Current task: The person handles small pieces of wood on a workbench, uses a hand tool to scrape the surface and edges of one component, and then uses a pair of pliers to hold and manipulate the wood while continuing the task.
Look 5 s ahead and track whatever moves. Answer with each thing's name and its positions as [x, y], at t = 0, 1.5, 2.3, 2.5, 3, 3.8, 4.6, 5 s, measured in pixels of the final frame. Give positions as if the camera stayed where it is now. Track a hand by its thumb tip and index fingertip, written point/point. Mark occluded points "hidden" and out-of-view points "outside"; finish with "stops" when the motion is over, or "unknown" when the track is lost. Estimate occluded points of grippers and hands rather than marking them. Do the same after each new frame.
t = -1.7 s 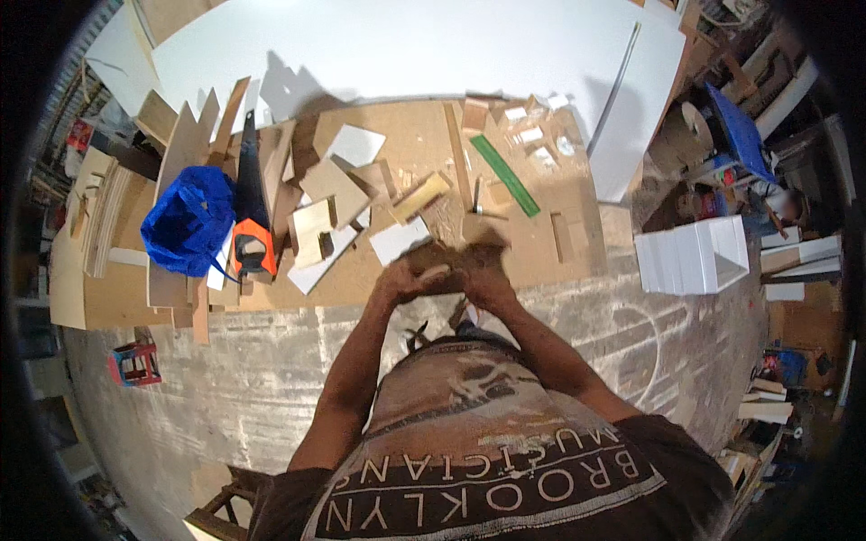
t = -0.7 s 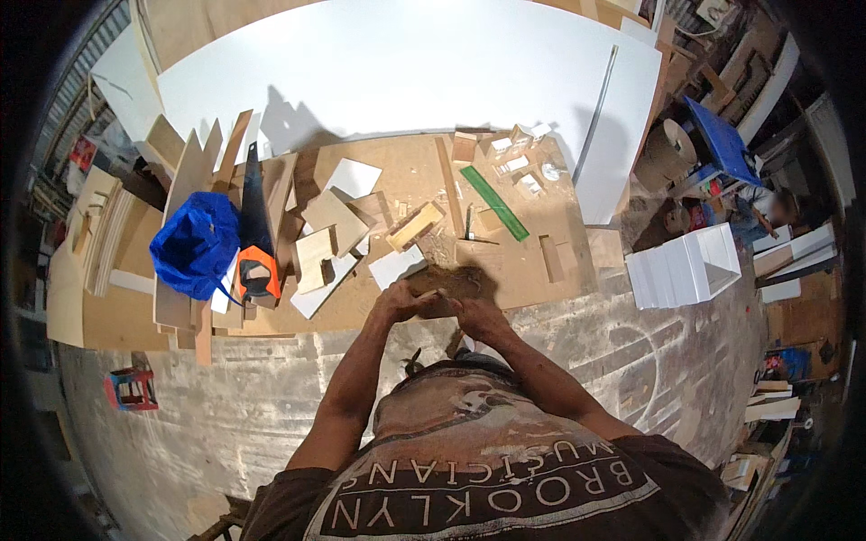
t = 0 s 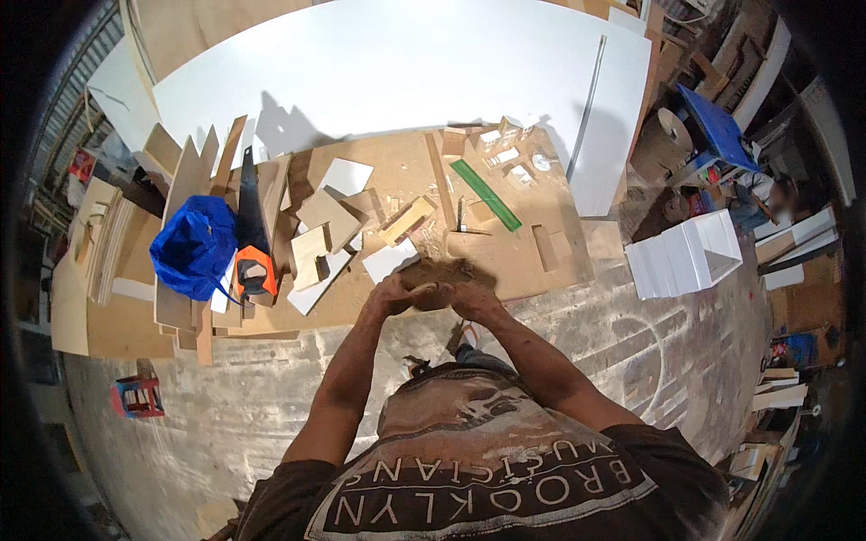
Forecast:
boat-shaped plywood piece: [424, 288] [418, 290] [414, 292] [423, 287] [429, 292] [458, 295] [505, 289] [492, 275]
red utility knife: hidden hidden hidden [472, 269] [466, 275] [491, 274] [539, 263] [530, 263]
left hand: [432, 287]/[417, 288] [427, 292]/[411, 296] [421, 292]/[403, 300] [428, 294]/[415, 287] [442, 311]/[424, 279] [456, 299]/[447, 279] [497, 281]/[497, 269] [483, 270]/[484, 255]
right hand: [447, 287]/[454, 295] [441, 287]/[455, 300] [444, 294]/[446, 297] [465, 277]/[464, 279] [447, 278]/[447, 273] [470, 270]/[469, 273] [523, 268]/[514, 258] [506, 268]/[503, 248]

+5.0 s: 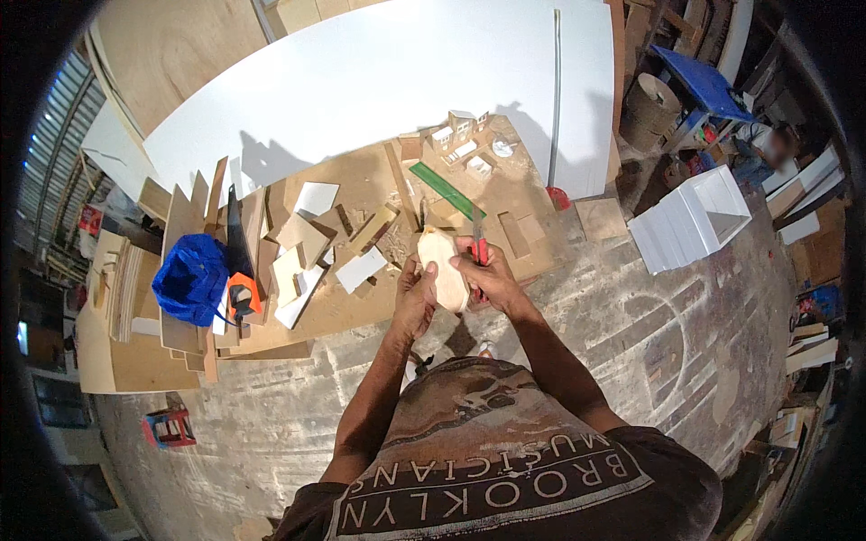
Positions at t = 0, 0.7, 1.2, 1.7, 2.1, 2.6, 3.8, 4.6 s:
boat-shaped plywood piece: [442, 269] [406, 271] [398, 294] [395, 298] [394, 296] [406, 297] [397, 304] [396, 304]
red utility knife: [480, 252] [445, 276] [418, 288] hidden hidden hidden hidden hidden
left hand: [431, 264]/[434, 250] [417, 284]/[405, 257] [403, 300]/[393, 289] [399, 292]/[397, 289] [400, 289]/[397, 289] [410, 303]/[402, 295] [401, 311]/[397, 298] [401, 309]/[397, 295]
right hand: [453, 260]/[452, 241] [441, 259]/[428, 274] [417, 287]/[427, 296] [407, 294]/[421, 300] [397, 285]/[416, 300] [411, 289]/[428, 298] [406, 290]/[423, 298] [407, 297]/[423, 302]

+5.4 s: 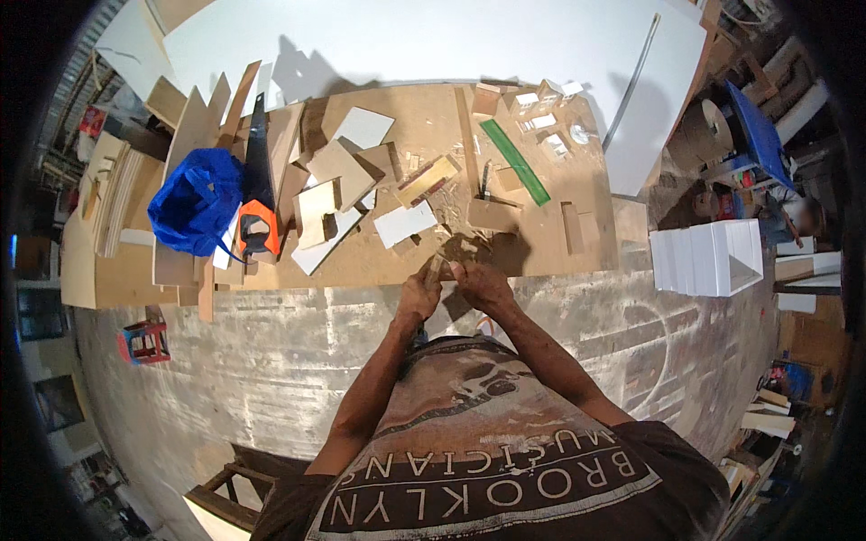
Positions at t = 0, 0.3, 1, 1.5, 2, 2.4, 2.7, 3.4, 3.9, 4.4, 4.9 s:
boat-shaped plywood piece: [433, 272] [436, 270] [430, 269] [463, 277] [499, 254] [497, 257] [493, 257] [476, 249] [470, 246] [450, 253] [441, 263]
red utility knife: hidden [452, 258] [461, 240] [506, 235] [556, 242] [557, 258] [556, 262] [538, 264] [533, 256] [510, 255] [498, 256]
left hand: [435, 282]/[433, 259] [438, 282]/[438, 258] [429, 287]/[432, 277] [421, 252]/[474, 259] [450, 259]/[480, 254] [465, 281]/[464, 246] [458, 275]/[457, 242] [435, 250]/[433, 226] [421, 244]/[428, 229] [405, 255]/[413, 244] [388, 265]/[387, 257]
right hand: [457, 267]/[464, 271] [452, 262]/[463, 270] [461, 246]/[460, 261] [492, 224]/[486, 237] [538, 230]/[536, 239] [551, 245]/[541, 246] [545, 251]/[537, 252] [522, 259]/[514, 247] [520, 246]/[512, 243] [493, 254]/[489, 252] [483, 260]/[489, 258]

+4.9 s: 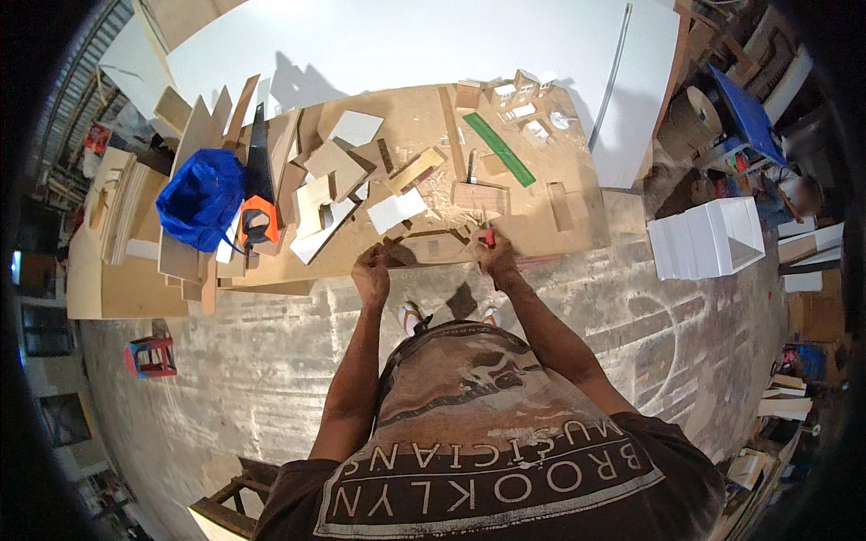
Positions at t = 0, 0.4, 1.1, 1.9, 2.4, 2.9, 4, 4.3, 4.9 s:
boat-shaped plywood piece: [433, 248] [429, 245] [434, 230] [452, 269] [429, 239] [424, 237] stops
red utility knife: [489, 238] [530, 252] [511, 215] stops
left hand: [382, 252]/[381, 244] [427, 264]/[422, 235] [434, 258]/[428, 247] [446, 276]/[440, 266] [418, 246]/[408, 236] [421, 271]/[429, 270] [351, 278]/[358, 287] outside [433, 243]/[409, 224]
right hand: [474, 243]/[480, 241] [515, 245]/[518, 242] [515, 215]/[525, 194] [602, 222]/[594, 205] [766, 513]/[784, 475] [758, 513]/[773, 470] [488, 300]/[507, 293] [464, 299]/[490, 287] [489, 255]/[501, 252]

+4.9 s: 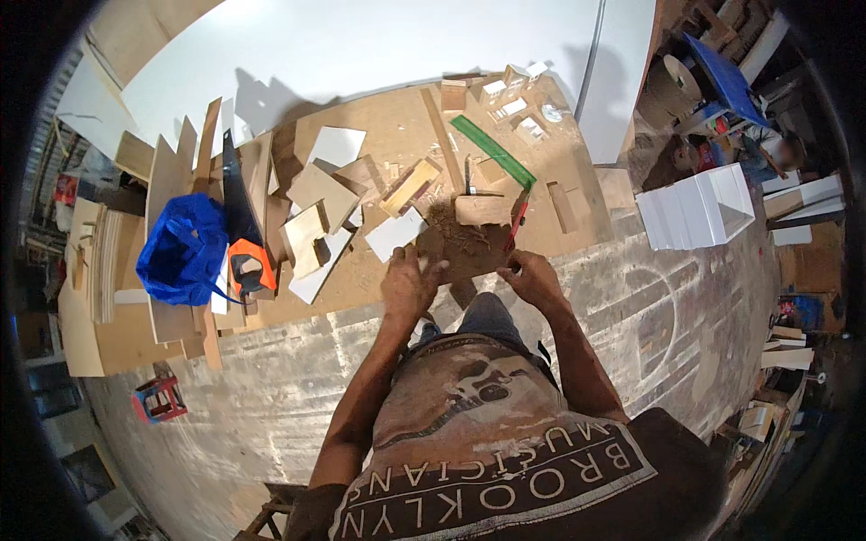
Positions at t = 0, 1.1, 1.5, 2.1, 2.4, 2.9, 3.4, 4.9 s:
boat-shaped plywood piece: [429, 250] [424, 265] [442, 265] [440, 284] [437, 285] [436, 285] [434, 285] [427, 285]
red utility knife: [516, 229] [542, 233] [492, 244] [460, 258] [455, 262] [452, 261] [449, 261] [440, 265]
left hand: [444, 268]/[415, 250] [429, 265]/[419, 253] [448, 260]/[440, 249] [447, 265]/[444, 254] [443, 264]/[448, 263] [439, 262]/[444, 267] [439, 261]/[446, 264] [428, 263]/[437, 272]
right hand: [501, 272]/[512, 266] [534, 237]/[530, 231] [488, 257]/[493, 251] [456, 268]/[470, 259] [455, 271]/[467, 261] [450, 270]/[467, 260] [449, 269]/[464, 259] [439, 272]/[455, 258]

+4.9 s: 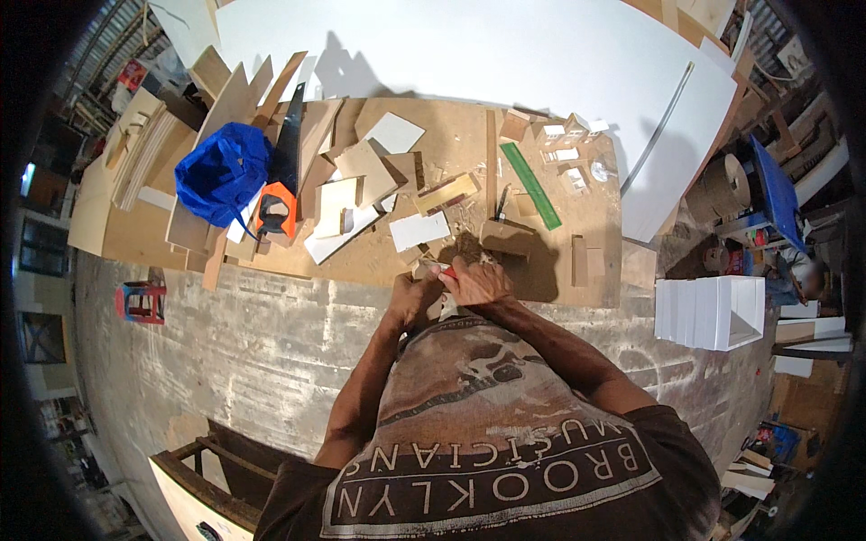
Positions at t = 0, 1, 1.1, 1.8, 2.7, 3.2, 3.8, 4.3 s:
red utility knife: [447, 272] [445, 266] [445, 257] [459, 267] [457, 268] [453, 271] [458, 262] [459, 245]
left hand: [437, 266]/[442, 278] [432, 265]/[436, 271] [437, 263]/[442, 267] [446, 268]/[444, 271] [443, 270]/[441, 283] [440, 271]/[433, 289] [446, 265]/[447, 268] [454, 274]/[451, 266]
right hand: [444, 278]/[463, 272] [443, 272]/[461, 270] [450, 267]/[465, 267] [456, 275]/[475, 266] [453, 277]/[473, 270] [450, 278]/[469, 270] [453, 270]/[472, 261] [448, 258]/[460, 257]

